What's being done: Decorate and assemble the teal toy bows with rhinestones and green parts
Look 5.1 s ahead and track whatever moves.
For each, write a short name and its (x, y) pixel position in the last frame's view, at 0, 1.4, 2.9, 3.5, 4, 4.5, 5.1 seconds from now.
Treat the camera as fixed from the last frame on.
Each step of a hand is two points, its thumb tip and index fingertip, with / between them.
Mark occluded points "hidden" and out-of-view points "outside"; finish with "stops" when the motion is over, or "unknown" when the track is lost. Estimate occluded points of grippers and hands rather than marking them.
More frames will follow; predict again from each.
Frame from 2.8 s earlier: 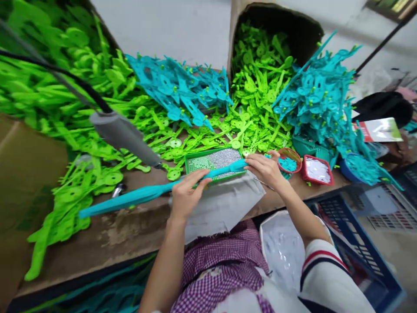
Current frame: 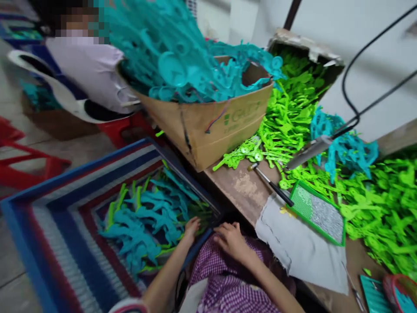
teal bow half shell: hidden (263, 39) (296, 99) (292, 150) (265, 123) (269, 125) (272, 149)
teal bow half shell with LED wires: hidden hidden (301, 111) (294, 156) (296, 209) outside (330, 233)
left hand: (203, 208)/(205, 206) (307, 56)/(303, 74) (272, 167)/(263, 173) (269, 206)/(266, 210) (253, 185)/(247, 191) (252, 173)/(248, 177) unknown
right hand: (215, 239)/(212, 233) (269, 231)/(261, 229) (288, 187)/(287, 177) (287, 199)/(287, 191) (314, 263)/(311, 258) outside (331, 284)/(326, 281)

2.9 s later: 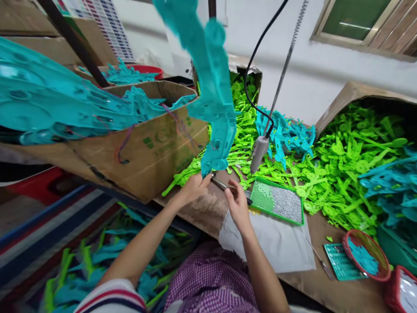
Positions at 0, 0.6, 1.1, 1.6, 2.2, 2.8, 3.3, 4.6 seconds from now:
teal bow half shell: (212, 109) (229, 153) (194, 136) (207, 136) (222, 159) stops
teal bow half shell with LED wires: (222, 117) (236, 158) (255, 206) (340, 279) (290, 217) (271, 193) stops
small teal tray of button batteries: (344, 262) (344, 262) (344, 262) (344, 262) (344, 262) (344, 262) (336, 249) (331, 256)
left hand: (212, 176)/(208, 184) (224, 213)/(223, 219) (203, 199)/(200, 207) (206, 186)/(204, 191) unknown
right hand: (228, 190)/(230, 180) (235, 201)/(239, 193) (276, 253)/(276, 248) outside (295, 267)/(294, 266) (338, 269)/(334, 264) (343, 258)/(345, 253) (360, 279)/(356, 276)

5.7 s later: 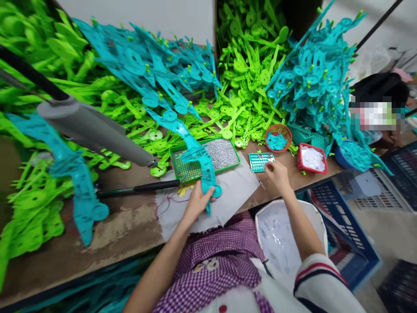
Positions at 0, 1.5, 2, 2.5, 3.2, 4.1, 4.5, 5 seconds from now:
teal bow half shell with LED wires: (194, 154) (195, 153) (194, 152) (201, 153) (221, 174) (222, 164) stops
left hand: (215, 187)/(210, 184) (215, 186)/(210, 186) (214, 186)/(210, 184) (217, 190)/(214, 183) (208, 187)/(207, 177) (213, 188)/(213, 190) (218, 195)/(219, 198) (218, 195)/(218, 198)
right hand: (262, 166)/(260, 167) (252, 157)/(252, 157) (212, 175)/(208, 172) (213, 182)/(216, 166) (229, 190)/(227, 187) (214, 196)/(213, 190) (216, 201)/(214, 196) (216, 198)/(213, 195)

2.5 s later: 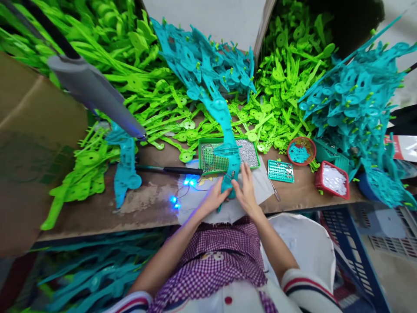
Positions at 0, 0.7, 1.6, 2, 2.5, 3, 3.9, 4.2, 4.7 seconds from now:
teal bow half shell with LED wires: (227, 150) (243, 173) (246, 164) (247, 165) (246, 166) (248, 167) (266, 173) (270, 186) (242, 198)
left hand: (234, 188)/(232, 180) (227, 183)/(227, 173) (233, 185)/(231, 187) (236, 193)/(235, 196) (235, 193)/(235, 195) (237, 191)/(235, 194) (242, 226)/(248, 226) (237, 244)/(237, 230) (182, 251)/(194, 244)
right hand: (233, 180)/(238, 165) (247, 191)/(245, 187) (232, 193)/(231, 187) (234, 198)/(232, 192) (234, 196)/(232, 191) (241, 192)/(239, 187) (272, 186)/(278, 181) (280, 196)/(290, 185) (250, 195)/(244, 184)

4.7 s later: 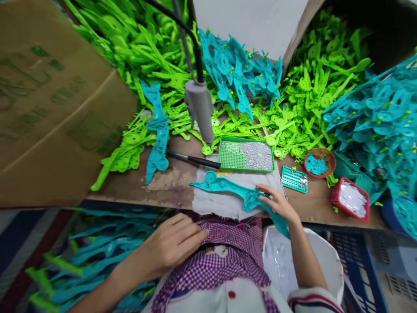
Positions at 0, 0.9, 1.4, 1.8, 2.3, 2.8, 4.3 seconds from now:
teal bow half shell with LED wires: (251, 198) (238, 185) (244, 188) stops
left hand: (195, 231)/(206, 228) (192, 182)/(195, 185) (203, 207)/(202, 202) (219, 207)/(218, 188) (180, 177)/(184, 184) (178, 192)/(177, 190) (239, 197)/(239, 187)
right hand: (261, 195)/(256, 184) (222, 163)/(221, 154) (220, 188)/(213, 188) (258, 173)/(243, 178) (339, 200)/(324, 202) (355, 232)/(347, 232) (266, 194)/(262, 196)

